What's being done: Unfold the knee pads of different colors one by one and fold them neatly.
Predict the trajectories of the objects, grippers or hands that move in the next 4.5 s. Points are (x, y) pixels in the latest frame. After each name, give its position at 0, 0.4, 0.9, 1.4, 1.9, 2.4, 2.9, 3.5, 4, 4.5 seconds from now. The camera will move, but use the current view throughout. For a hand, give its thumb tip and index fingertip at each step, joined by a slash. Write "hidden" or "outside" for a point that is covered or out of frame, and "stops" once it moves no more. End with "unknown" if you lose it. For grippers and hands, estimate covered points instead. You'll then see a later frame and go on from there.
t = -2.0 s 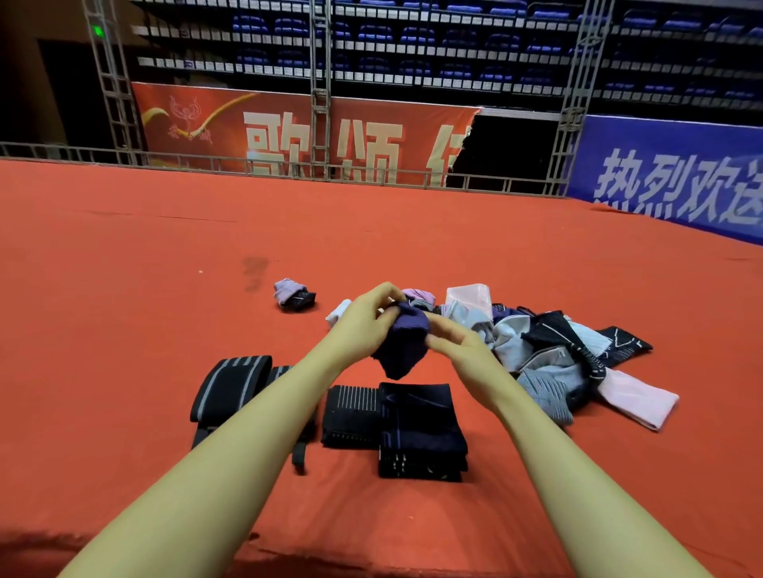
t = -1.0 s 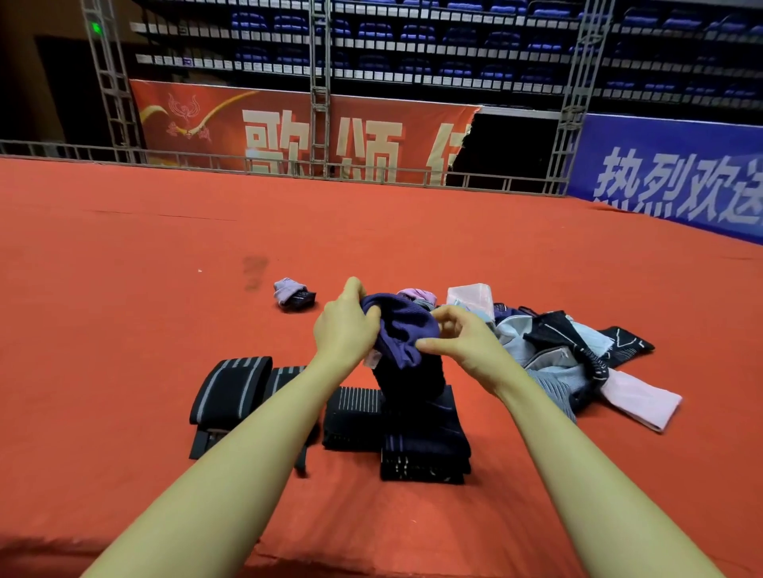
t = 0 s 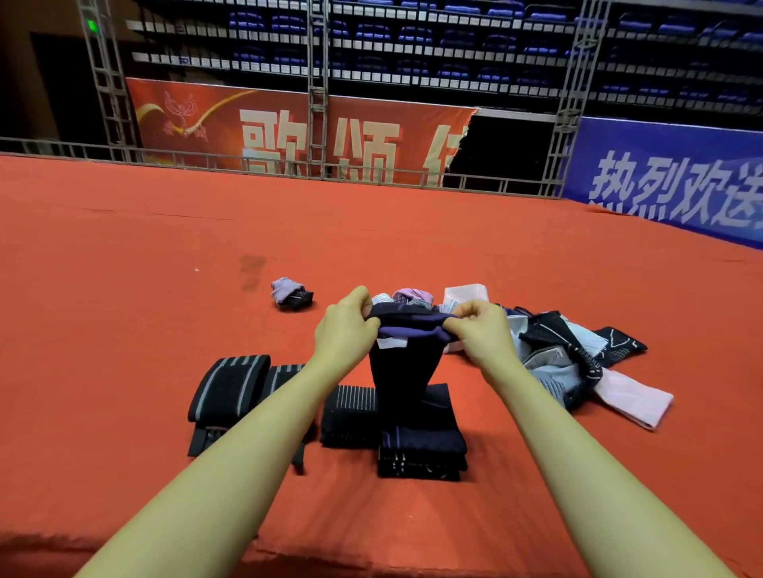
navy and purple knee pad: (407, 355) (417, 322) (417, 339) (435, 328) (449, 350) (412, 387) (396, 391) (392, 410) (387, 411) (422, 404)
left hand: (365, 321)/(362, 317) (379, 269)/(379, 259) (387, 284)/(393, 270) (374, 305)/(403, 301) (446, 328)/(411, 313) (378, 346)/(363, 374) (349, 368)/(339, 372) (341, 389)/(325, 397) (359, 375)/(353, 375) (409, 370)/(415, 355)
right hand: (447, 325)/(452, 320) (443, 277)/(453, 264) (467, 285)/(455, 276) (469, 278)/(482, 280) (446, 278)/(449, 274) (427, 356)/(425, 340) (441, 369)/(442, 358) (451, 385)/(452, 383) (395, 409)/(397, 384) (426, 358)/(427, 379)

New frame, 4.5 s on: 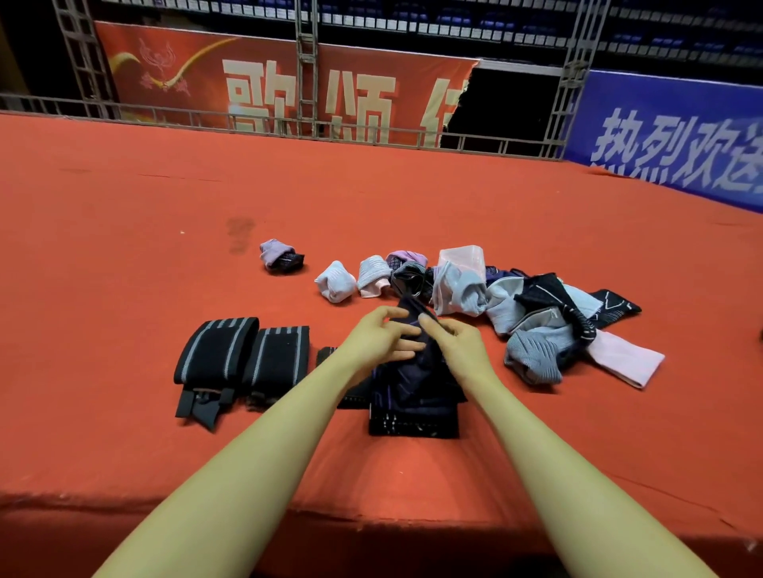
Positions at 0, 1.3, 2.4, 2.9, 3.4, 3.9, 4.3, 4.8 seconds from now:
black knee pad with white lines and grey lining: (536, 355) (536, 355) (535, 340) (551, 325) (536, 297) (468, 294) (469, 272) (445, 257)
left hand: (402, 331)/(409, 315) (397, 368)/(384, 350) (479, 343)/(490, 335) (504, 347)/(509, 321) (483, 305)/(480, 280) (426, 277)/(417, 263) (443, 274)/(434, 257) (399, 266)/(399, 259)
right hand: (420, 318)/(421, 339) (434, 371)/(444, 362) (515, 346)/(536, 333) (521, 346)/(524, 318) (496, 308)/(501, 280) (450, 320)/(449, 303) (469, 279)/(479, 277) (449, 285)/(468, 264)

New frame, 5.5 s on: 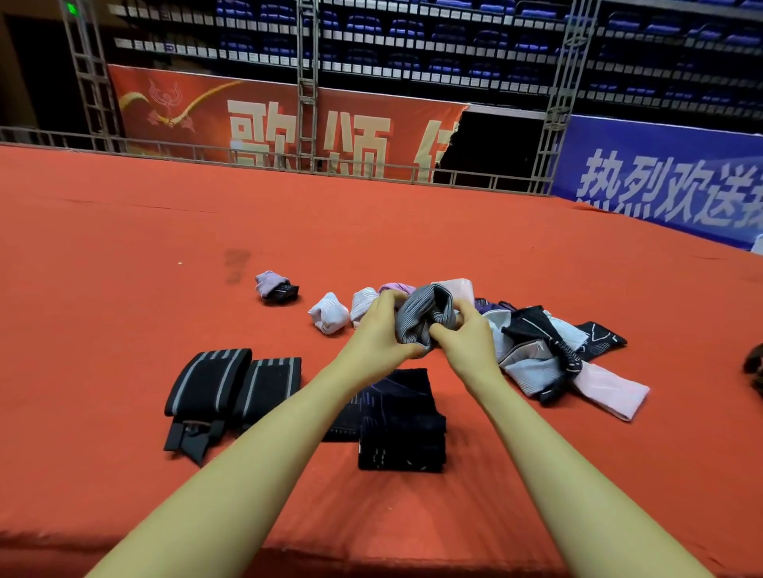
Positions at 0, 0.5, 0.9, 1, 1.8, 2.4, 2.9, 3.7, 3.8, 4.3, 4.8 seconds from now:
black knee pad with white lines and grey lining: (424, 313) (404, 309) (416, 314) (416, 314) (414, 321) (405, 342) (413, 351) (412, 343) (418, 338) (444, 335) (396, 360)
left hand: (430, 348)/(415, 309) (370, 323)/(383, 298) (409, 332)/(400, 331) (404, 332)/(393, 332) (401, 340)/(389, 325) (366, 327)/(365, 315) (387, 338)/(392, 329) (373, 279)/(380, 265) (374, 273)/(385, 256) (430, 324)/(414, 301) (351, 327)/(351, 352)
right hand: (432, 331)/(433, 309) (416, 326)/(416, 310) (433, 325)/(442, 324) (439, 327)/(444, 323) (440, 339)/(448, 332) (425, 345)/(423, 329) (442, 333)/(458, 344) (465, 299)/(471, 295) (464, 288)/(470, 285) (450, 264)/(458, 268) (391, 362)/(403, 330)

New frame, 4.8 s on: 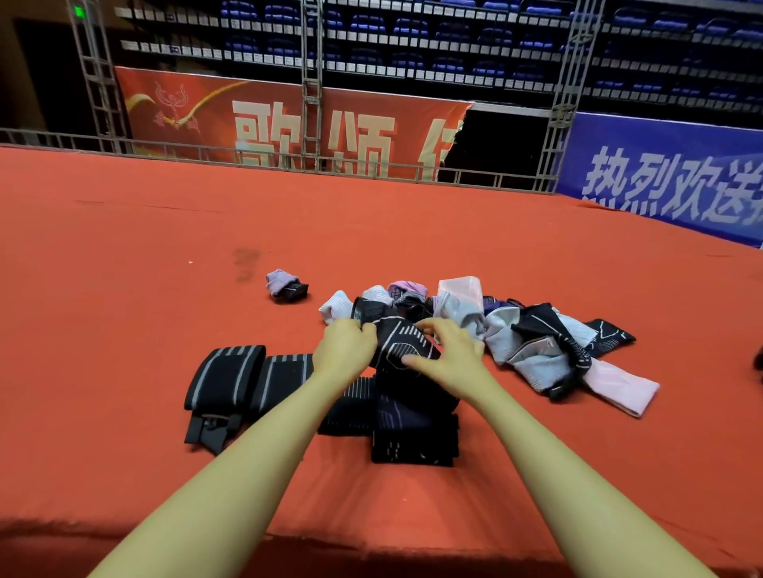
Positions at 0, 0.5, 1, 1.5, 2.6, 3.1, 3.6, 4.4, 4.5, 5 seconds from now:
black knee pad with white lines and grey lining: (408, 355) (384, 326) (368, 389) (412, 379) (420, 379) (414, 401) stops
white and light grey knee pad: (459, 311) (459, 311) (459, 311) (459, 311) (459, 311) (459, 311) (459, 311) (461, 312) (463, 313) (448, 282)
left hand: (364, 324)/(364, 348) (332, 330)/(335, 346) (355, 337)/(353, 329) (397, 345)/(393, 318) (404, 370)/(396, 344) (405, 401)/(401, 369) (411, 345)/(415, 342) (452, 336)/(453, 323) (455, 340)/(453, 330) (431, 302)/(435, 293)
right hand: (403, 358)/(414, 327) (438, 350)/(415, 340) (373, 399)/(372, 369) (432, 331)/(412, 351) (446, 367)/(443, 367) (418, 397)/(418, 367) (434, 351)/(423, 351) (470, 334)/(462, 313) (471, 330)/(468, 319) (452, 300)/(449, 284)

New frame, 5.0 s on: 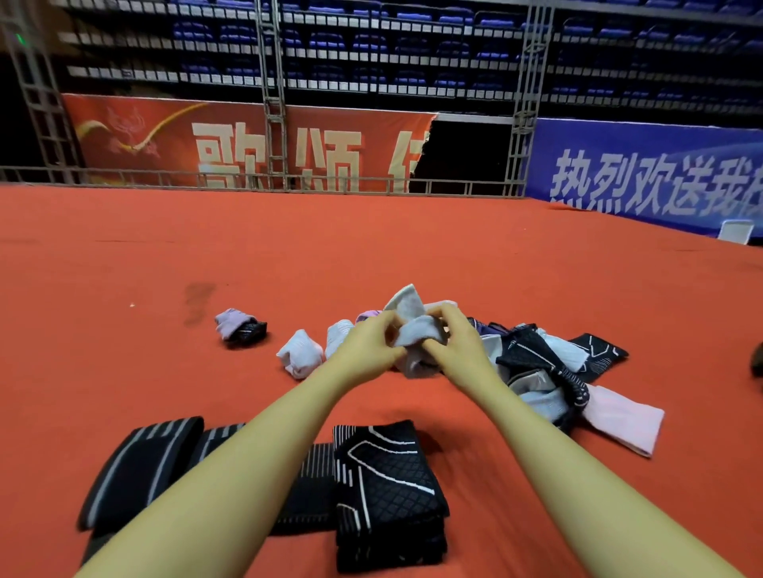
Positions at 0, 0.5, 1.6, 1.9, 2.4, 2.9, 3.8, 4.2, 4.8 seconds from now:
white and light grey knee pad: (415, 334) (350, 366) (333, 381) (354, 365) (361, 363) (405, 370) (378, 417) (380, 407) (363, 435)
left hand: (401, 347)/(405, 335) (309, 339)/(320, 326) (286, 348)/(284, 343) (350, 333)/(339, 309) (311, 316)/(314, 280) (372, 358)/(343, 350) (329, 359)/(322, 375) (301, 337)/(290, 348) (275, 372)/(266, 375)
right hand: (426, 341)/(421, 322) (357, 385)/(370, 353) (380, 369)/(383, 359) (399, 327)/(409, 331) (401, 314)/(404, 322) (410, 290)/(416, 308) (385, 413)/(395, 380) (415, 360)/(430, 386) (392, 373)/(406, 375)

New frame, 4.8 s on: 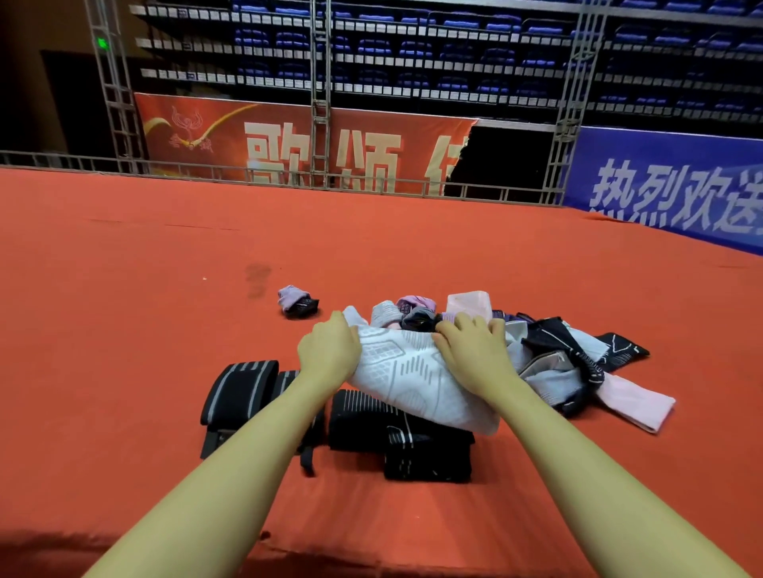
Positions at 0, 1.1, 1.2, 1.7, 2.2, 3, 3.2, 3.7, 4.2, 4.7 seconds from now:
white and light grey knee pad: (411, 375) (415, 400) (425, 398) (428, 401) (435, 387) (409, 362) stops
black knee pad with lilac lining: (451, 328) (451, 328) (451, 328) (451, 328) (451, 328) (451, 328) (451, 328) (442, 326) (439, 303) (424, 304)
left hand: (347, 322)/(339, 325) (398, 344)/(404, 316) (421, 340)/(425, 325) (397, 399)/(400, 375) (407, 365)/(410, 336) (386, 364)/(390, 351) (388, 371)/(390, 362) (427, 333)/(429, 328) (436, 320)/(425, 286) (405, 301)/(402, 292)
right hand: (436, 332)/(445, 338) (438, 376)/(432, 379) (459, 347)/(444, 369) (451, 405)/(441, 387) (455, 367)/(450, 362) (423, 360)/(420, 344) (424, 375)/(426, 358) (453, 338)/(450, 303) (441, 305)/(443, 296) (433, 302)/(433, 293)

